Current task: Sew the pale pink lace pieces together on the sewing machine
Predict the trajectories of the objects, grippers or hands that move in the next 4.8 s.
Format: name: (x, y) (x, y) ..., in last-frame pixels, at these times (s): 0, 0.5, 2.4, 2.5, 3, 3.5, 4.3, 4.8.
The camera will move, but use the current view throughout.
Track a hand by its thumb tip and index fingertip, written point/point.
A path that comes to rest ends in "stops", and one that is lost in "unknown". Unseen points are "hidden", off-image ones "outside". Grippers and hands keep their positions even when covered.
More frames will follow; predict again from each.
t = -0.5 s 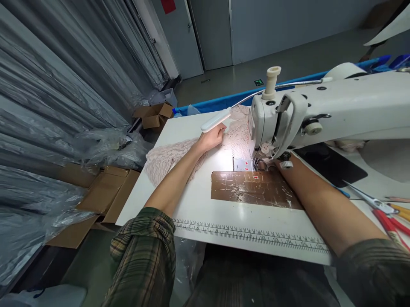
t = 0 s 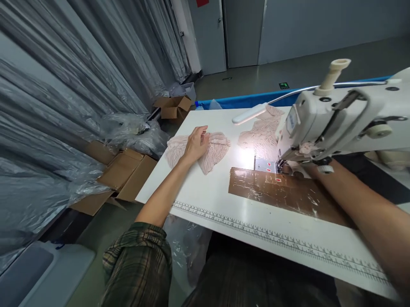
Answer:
pale pink lace piece: (202, 149) (197, 150) (265, 217) (265, 222) (278, 206) (280, 188) (280, 192) (263, 193)
left hand: (209, 136)/(211, 130) (207, 151)/(202, 156) (241, 173)/(251, 157) (249, 182)/(268, 167) (254, 185)/(263, 182) (251, 186)/(265, 180) (260, 192)/(261, 182) (267, 184)/(260, 175)

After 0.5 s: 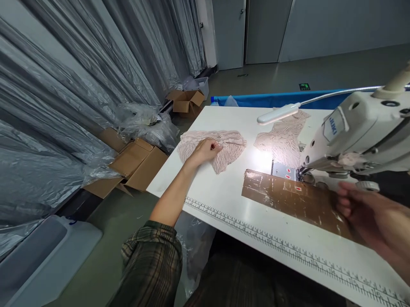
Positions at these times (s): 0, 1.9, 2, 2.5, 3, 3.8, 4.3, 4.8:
pale pink lace piece: (213, 147) (292, 229) (292, 235) (304, 218) (306, 199) (306, 203) (288, 202) (277, 197)
left hand: (221, 150)/(216, 154) (259, 177)/(273, 161) (268, 188)/(292, 174) (273, 191)/(282, 189) (268, 191)/(284, 187) (277, 199)/(278, 188) (290, 192)/(279, 181) (270, 193)/(270, 166)

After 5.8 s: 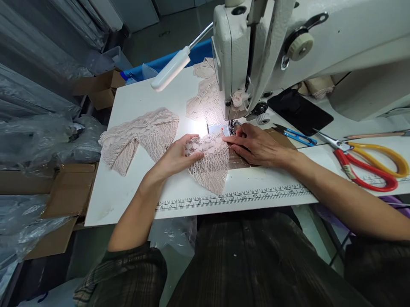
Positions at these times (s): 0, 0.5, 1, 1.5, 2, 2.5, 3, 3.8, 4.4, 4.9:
pale pink lace piece: (210, 160) (210, 161) (209, 160) (209, 159) (212, 164) (212, 166) (212, 167) (220, 162) stops
left hand: (205, 155)/(202, 140) (207, 154)/(204, 140) (207, 153)/(205, 139) (206, 150)/(200, 137) (211, 149)/(212, 145) (224, 160)/(226, 146) (227, 163)/(226, 141) (230, 151)/(231, 136) (229, 151)/(232, 135) (229, 151)/(233, 145)
right hand: (232, 147)/(222, 142) (235, 148)/(225, 147) (236, 160)/(224, 158) (235, 161)/(223, 158) (235, 161)/(224, 157) (236, 161)/(224, 158) (234, 162)/(225, 157) (238, 154)/(231, 153) stops

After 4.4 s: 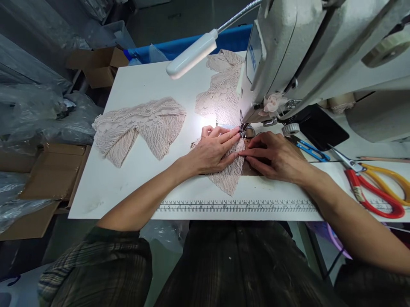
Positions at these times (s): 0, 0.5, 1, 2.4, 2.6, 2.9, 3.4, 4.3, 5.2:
pale pink lace piece: (226, 165) (227, 164) (228, 156) (228, 146) (229, 149) (226, 147) (228, 146) (227, 143) (226, 142)
left hand: (238, 155)/(242, 139) (238, 156)/(241, 149) (236, 154)/(241, 143) (230, 163)/(231, 160) (232, 175)/(233, 171) (232, 169)/(230, 171) (226, 145)/(222, 151) (235, 166)/(234, 169) (238, 170)/(233, 175)
right hand: (248, 160)/(239, 157) (249, 160)/(241, 157) (249, 155)/(241, 148) unknown

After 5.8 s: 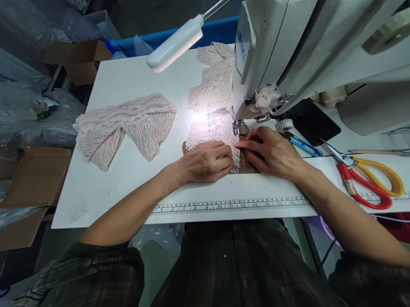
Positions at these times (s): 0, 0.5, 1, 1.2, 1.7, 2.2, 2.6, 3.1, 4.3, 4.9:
pale pink lace piece: (215, 136) (216, 135) (217, 132) (217, 132) (218, 131) (217, 133) (215, 128) (213, 126) (216, 124) (217, 126)
left hand: (231, 165)/(229, 171) (230, 159)/(231, 162) (232, 156)/(235, 158) (233, 157)/(233, 157) (235, 158)/(233, 161) (234, 167)/(234, 165) (232, 166)/(232, 163) (232, 155)/(232, 154) (232, 152)/(232, 152) (231, 150)/(231, 152)
right hand: (245, 154)/(235, 146) (252, 146)/(242, 133) (247, 151)/(234, 145) (246, 151)/(234, 146) (247, 151)/(235, 146) (248, 153)/(236, 150) (249, 153)/(235, 149) (244, 149)/(235, 139) (246, 160)/(233, 157) (248, 157)/(234, 152)

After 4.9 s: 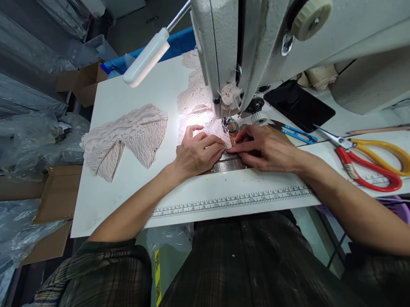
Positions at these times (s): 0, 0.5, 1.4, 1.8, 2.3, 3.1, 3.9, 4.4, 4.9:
pale pink lace piece: (206, 127) (206, 125) (201, 125) (202, 123) (201, 121) (199, 115) (197, 112) stops
chain of pale pink lace pieces: (195, 84) (195, 84) (195, 84) (195, 84) (195, 84) (195, 84) (195, 84) (190, 76) (185, 68)
left hand: (222, 149)/(223, 150) (220, 150)/(223, 153) (225, 158)/(225, 150) (224, 159)/(226, 146) (225, 159)/(226, 140) (224, 158)/(225, 134) (222, 150)/(225, 127) unknown
right hand: (240, 154)/(226, 150) (238, 146)/(227, 140) (237, 149)/(226, 142) (236, 146)/(226, 135) (234, 146)/(225, 138) (237, 131)/(234, 139) (246, 134)/(243, 130) (243, 135)/(242, 131) (242, 137)/(238, 129)

